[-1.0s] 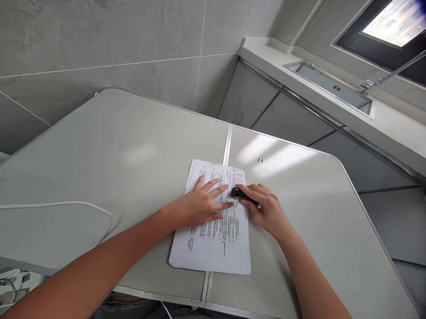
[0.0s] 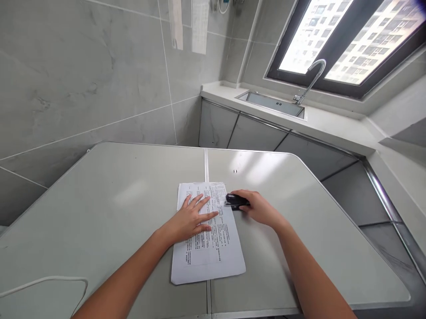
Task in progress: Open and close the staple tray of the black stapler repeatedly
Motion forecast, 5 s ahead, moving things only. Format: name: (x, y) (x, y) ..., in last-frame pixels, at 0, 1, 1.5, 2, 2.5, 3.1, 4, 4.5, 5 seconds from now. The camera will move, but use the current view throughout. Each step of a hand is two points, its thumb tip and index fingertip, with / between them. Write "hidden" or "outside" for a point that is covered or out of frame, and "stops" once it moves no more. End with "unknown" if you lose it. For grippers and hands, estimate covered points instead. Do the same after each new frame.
black stapler: (238, 201) (252, 210) (250, 216) stops
stack of printed paper: (206, 233) (251, 235) (245, 239) (245, 239) (245, 239) (245, 239) (245, 239) (251, 241) (252, 243)
small strip of staples: (235, 171) (235, 171) (234, 170) (203, 163) (176, 164) (179, 163) stops
left hand: (211, 229)/(219, 215) (179, 183)/(182, 196) (162, 179)/(153, 194) (157, 178)/(150, 193) (158, 178)/(152, 193) (160, 178)/(153, 193) (162, 178)/(154, 193) stops
right hand: (245, 206)/(231, 197) (253, 218)/(246, 202) (237, 173)/(232, 169) (207, 168)/(203, 166) (181, 166)/(176, 165) (183, 164)/(179, 164) (225, 221)/(219, 222) (226, 231)/(226, 238) (233, 232)/(226, 241)

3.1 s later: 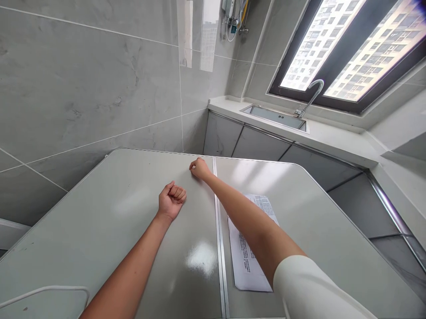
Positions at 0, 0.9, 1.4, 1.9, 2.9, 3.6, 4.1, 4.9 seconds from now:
black stapler: (263, 220) (263, 220) (263, 220) (263, 220) (263, 220) (191, 221) (196, 220) (195, 221)
stack of printed paper: (252, 248) (252, 248) (263, 247) (264, 249) (201, 257) (189, 247) stops
left hand: (176, 182)/(168, 197) (178, 183)/(169, 196) (179, 183)/(170, 197) (179, 183)/(171, 197) (168, 178)/(161, 193) (185, 193)/(180, 204) (185, 193)/(178, 205) (183, 188)/(176, 202)
right hand: (193, 171)/(190, 170) (236, 227)/(231, 227) (238, 236)/(238, 243) (244, 237)/(238, 246) (170, 245)/(170, 253) (196, 228)/(193, 218) (204, 223)/(203, 215) (196, 229)/(194, 209)

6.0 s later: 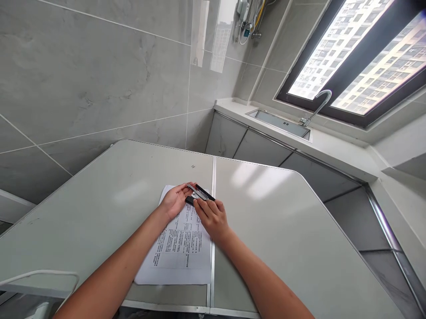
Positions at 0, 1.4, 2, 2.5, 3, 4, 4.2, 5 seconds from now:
black stapler: (200, 195) (192, 217) stops
stack of printed paper: (178, 237) (178, 237) (178, 237) (178, 237) (178, 237) (178, 237) (178, 237) (184, 230)
small strip of staples: (193, 166) (193, 166) (193, 166) (193, 166) (193, 166) (174, 175) (178, 177) (179, 177)
small strip of staples: hidden hidden (190, 192) (238, 178) (238, 171) stops
left hand: (186, 184)/(190, 182) (189, 183)/(191, 177) (195, 197)/(197, 186) (174, 175)/(174, 181) (170, 174)/(163, 186) (173, 172)/(179, 174) (178, 175)/(184, 176) (180, 177)/(180, 175)
right hand: (201, 206)/(194, 203) (194, 217)/(193, 208) (196, 195)/(190, 195) (241, 174)/(239, 176) (234, 169)/(231, 170) (178, 178)/(174, 176) (180, 180)/(176, 177) (209, 191)/(211, 193)

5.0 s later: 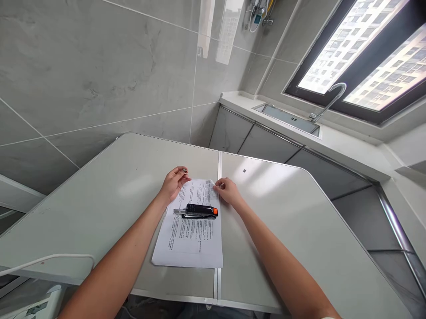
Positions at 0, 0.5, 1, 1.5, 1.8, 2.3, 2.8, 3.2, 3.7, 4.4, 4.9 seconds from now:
black stapler: (200, 212) (200, 212) (200, 212) (200, 212) (225, 208) (227, 205) (227, 205) (226, 212) (225, 211) (222, 214) (260, 206)
stack of printed paper: (191, 224) (187, 226) (208, 219) (225, 219) stops
small strip of staples: (186, 172) hidden hidden hidden (213, 201) hidden hidden hidden hidden hidden hidden
left hand: (186, 171)/(186, 170) (186, 172)/(186, 172) (188, 174)/(190, 171) (209, 197)/(209, 193) (214, 206)/(212, 204) (215, 204)/(216, 203) (212, 207)/(215, 205) (214, 207)/(215, 203) (199, 181)/(195, 188) (212, 199)/(216, 193) (211, 202)/(216, 195)
right hand: (215, 187)/(217, 188) (216, 202)/(211, 202) (231, 198)/(228, 200) (246, 194)/(242, 194) (226, 212)/(222, 202) (228, 207)/(225, 200) (228, 208)/(225, 201) (227, 213)/(225, 206) (227, 216)/(225, 208) (223, 216)/(221, 210) (258, 210)/(256, 206)

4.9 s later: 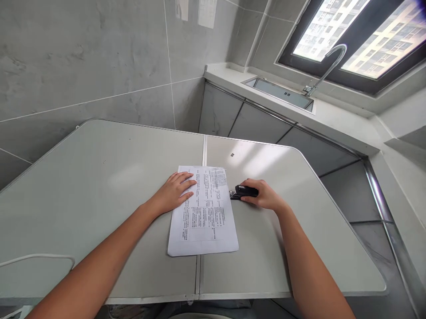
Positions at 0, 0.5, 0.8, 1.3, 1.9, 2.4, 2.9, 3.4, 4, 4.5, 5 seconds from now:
black stapler: (244, 192) (237, 188) (232, 188) (222, 189) (219, 190) (229, 190) (249, 170) (195, 202) (226, 209) stops
left hand: (192, 192)/(197, 184) (191, 194)/(199, 186) (204, 209)/(217, 198) (204, 210)/(218, 198) (203, 210)/(217, 199) (203, 209)/(215, 198) (182, 175)/(174, 191) (144, 163)/(137, 178) (148, 162)/(141, 177) (152, 163)/(144, 177) (160, 165)/(149, 179)
right hand: (243, 197)/(241, 192) (231, 192)/(228, 185) (227, 192)/(221, 182) (224, 193)/(215, 183) (222, 192)/(215, 186) (230, 191)/(222, 185) (251, 175)/(252, 172) (203, 204)/(204, 202) (248, 170)/(242, 174) (222, 164)/(223, 156) (213, 165)/(211, 155)

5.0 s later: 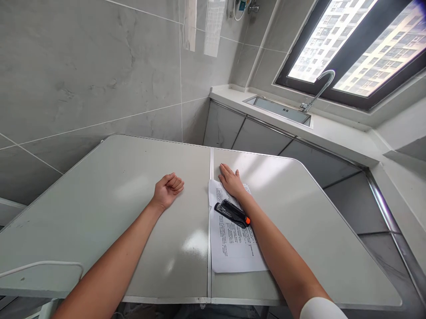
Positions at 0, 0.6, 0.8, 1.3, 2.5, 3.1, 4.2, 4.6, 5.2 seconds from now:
stack of printed paper: (234, 228) (234, 228) (246, 224) (252, 225) (185, 221) (163, 217) (141, 231) (177, 233) (212, 220)
small strip of staples: hidden hidden hidden (214, 167) hidden hidden (179, 162) stops
left hand: (177, 173)/(167, 187) (215, 210)/(215, 201) (212, 207)/(216, 197) (211, 209)/(218, 197) (167, 198)/(173, 191) (147, 196)/(154, 189) (146, 183)/(150, 182) (152, 177)/(158, 178) (187, 190)/(191, 191)
right hand: (221, 175)/(219, 165) (227, 173)/(228, 163) (228, 172)/(229, 163) (219, 183)/(212, 169) (196, 169)/(192, 167) (189, 171)/(179, 169) (192, 208)/(183, 195) (214, 209)/(207, 197) (225, 209)/(218, 200)

